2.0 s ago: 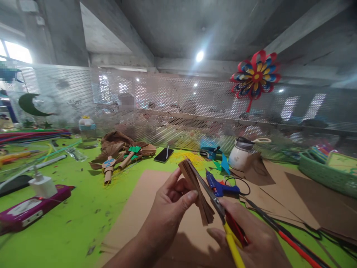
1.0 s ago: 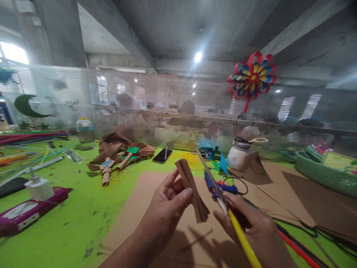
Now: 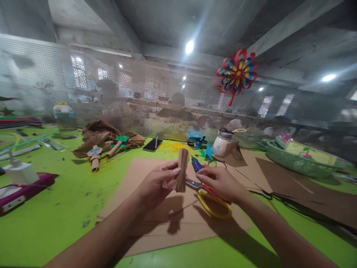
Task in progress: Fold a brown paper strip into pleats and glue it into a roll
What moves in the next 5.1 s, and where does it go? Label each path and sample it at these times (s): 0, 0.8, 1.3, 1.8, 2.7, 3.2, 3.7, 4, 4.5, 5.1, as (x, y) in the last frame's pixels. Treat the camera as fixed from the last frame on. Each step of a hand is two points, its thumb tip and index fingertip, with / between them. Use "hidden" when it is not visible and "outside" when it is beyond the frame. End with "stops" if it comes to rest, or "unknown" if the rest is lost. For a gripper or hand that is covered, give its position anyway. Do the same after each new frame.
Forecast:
pleated brown paper strip: (182, 170) (166, 163) (167, 166) (175, 174) (167, 160) (182, 183) (184, 193) (186, 194) (184, 198) (186, 191)
scissors with red and yellow handles: (204, 192) (203, 193) (203, 193) (203, 193) (215, 179) (248, 188) stops
thin brown paper offcut: (185, 208) (179, 213) (211, 187) hidden hidden hidden hidden hidden hidden hidden
left hand: (182, 171)/(189, 164) (168, 161)/(172, 161) (170, 163)/(172, 166) (183, 174)/(180, 178) (174, 161)/(172, 166) (189, 189)/(190, 185) (192, 197)/(195, 191) (197, 185)/(191, 192) (189, 185)/(188, 188) (191, 185)/(192, 188)
right hand: (198, 176)/(196, 179) (193, 207)/(196, 211) (208, 213)/(214, 223) (310, 259)/(309, 254) (224, 189)/(219, 171) (249, 183)/(250, 184) (192, 185)/(190, 175) (196, 185)/(194, 176) (195, 192)/(190, 182) (197, 187)/(193, 180)

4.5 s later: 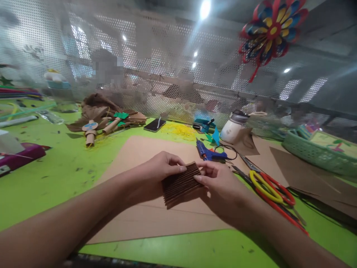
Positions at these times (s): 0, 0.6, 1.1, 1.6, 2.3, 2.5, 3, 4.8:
pleated brown paper strip: (182, 185) (185, 177) (187, 179) (188, 173) (181, 191) (182, 186) stops
length of yellow string: hidden hidden hidden hidden hidden hidden (188, 118) (181, 194)
left hand: (188, 171)/(188, 174) (191, 171)/(192, 174) (193, 173)/(189, 176) (191, 183)/(194, 177) (177, 198)/(187, 183) (182, 195)/(186, 182) (184, 194)/(190, 172) (124, 162)/(131, 161)
right hand: (195, 180)/(190, 168) (198, 174)/(194, 165) (200, 172)/(196, 167) (207, 159)/(203, 159) (193, 127)/(192, 129) (184, 128)/(184, 126) (192, 109)/(192, 111) (246, 206)/(246, 216)

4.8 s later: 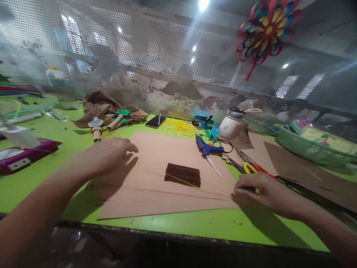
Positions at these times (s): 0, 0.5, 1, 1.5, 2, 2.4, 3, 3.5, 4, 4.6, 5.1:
length of yellow string: (183, 181) (182, 181) (182, 180) (176, 174) (182, 179) (182, 181) (182, 182) (183, 182) (185, 181) (187, 179) (188, 177)
left hand: (132, 155)/(138, 154) (160, 174)/(157, 179) (158, 177)/(156, 182) (167, 172)/(164, 176) (160, 177)/(157, 179) (157, 176)/(155, 180) (160, 175)/(157, 180) (162, 175)/(157, 180) (164, 171)/(160, 175) (169, 168)/(168, 169) (169, 165)/(168, 166)
right hand: (238, 189)/(238, 198) (208, 192)/(212, 198) (209, 183)/(210, 190) (186, 185)/(181, 189) (205, 184)/(207, 194) (206, 187)/(208, 200) (207, 190)/(210, 202) (206, 190)/(210, 202) (208, 192)/(212, 203) (211, 194)/(211, 201) (210, 191)/(212, 200)

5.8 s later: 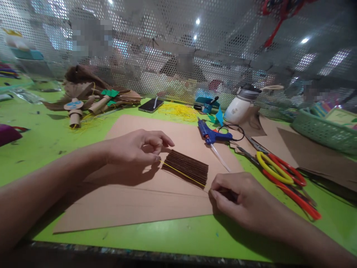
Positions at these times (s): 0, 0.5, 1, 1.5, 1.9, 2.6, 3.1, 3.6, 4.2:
left hand: (157, 160)/(153, 162) (160, 157)/(154, 160) (162, 158)/(156, 160) (158, 160)/(170, 155) (156, 161)/(156, 165) (153, 161)/(151, 165) (154, 162)/(152, 165) (154, 161)/(154, 165) (158, 156)/(156, 164)
right hand: (218, 196)/(219, 206) (218, 195)/(219, 204) (218, 194)/(217, 202) (217, 194)/(218, 201) (216, 194)/(218, 200) (213, 190)/(217, 203) (214, 192)/(218, 203) stops

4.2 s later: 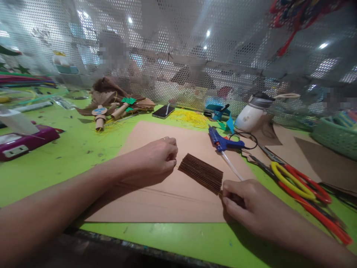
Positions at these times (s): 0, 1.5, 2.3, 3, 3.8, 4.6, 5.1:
pleated brown paper strip: (201, 173) (194, 167) (216, 147) (199, 148) (227, 178) (230, 172) (207, 147)
length of yellow string: (198, 183) hidden hidden hidden (220, 221) (228, 219) (200, 183)
left hand: (172, 159)/(171, 166) (172, 149)/(179, 144) (209, 144)/(211, 152) (211, 145)/(208, 151) (238, 174)/(244, 185) (233, 168)/(249, 176) (214, 148)/(216, 149)
right hand: (228, 201)/(232, 211) (205, 174)/(196, 157) (216, 148)/(218, 135) (222, 152)/(220, 142) (234, 157)/(225, 154) (229, 160)/(222, 172) (210, 172)/(208, 184)

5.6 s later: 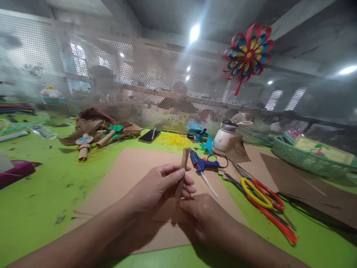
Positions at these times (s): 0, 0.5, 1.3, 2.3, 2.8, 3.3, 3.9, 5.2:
pleated brown paper strip: (182, 176) (186, 182) (189, 188) (186, 188) (189, 189) (190, 190) (176, 173) (170, 173)
length of yellow string: (181, 204) (188, 210) (189, 218) (188, 221) (191, 221) (193, 220) (177, 217) (174, 213)
blue hot glue gun: (201, 164) (201, 164) (201, 164) (201, 164) (201, 164) (201, 164) (201, 164) (223, 141)
left hand: (186, 172)/(190, 172) (195, 181)/(196, 191) (200, 190)/(201, 196) (193, 188)/(196, 196) (196, 196)/(197, 200) (198, 192)/(199, 201) (185, 175)/(183, 179) (177, 173)/(177, 175)
right hand: (182, 220)/(184, 226) (209, 172)/(203, 161) (204, 177)/(197, 169) (196, 177)/(194, 172) (196, 173)/(194, 173) (198, 171)/(197, 172) (209, 161)/(206, 164) (221, 147)/(216, 148)

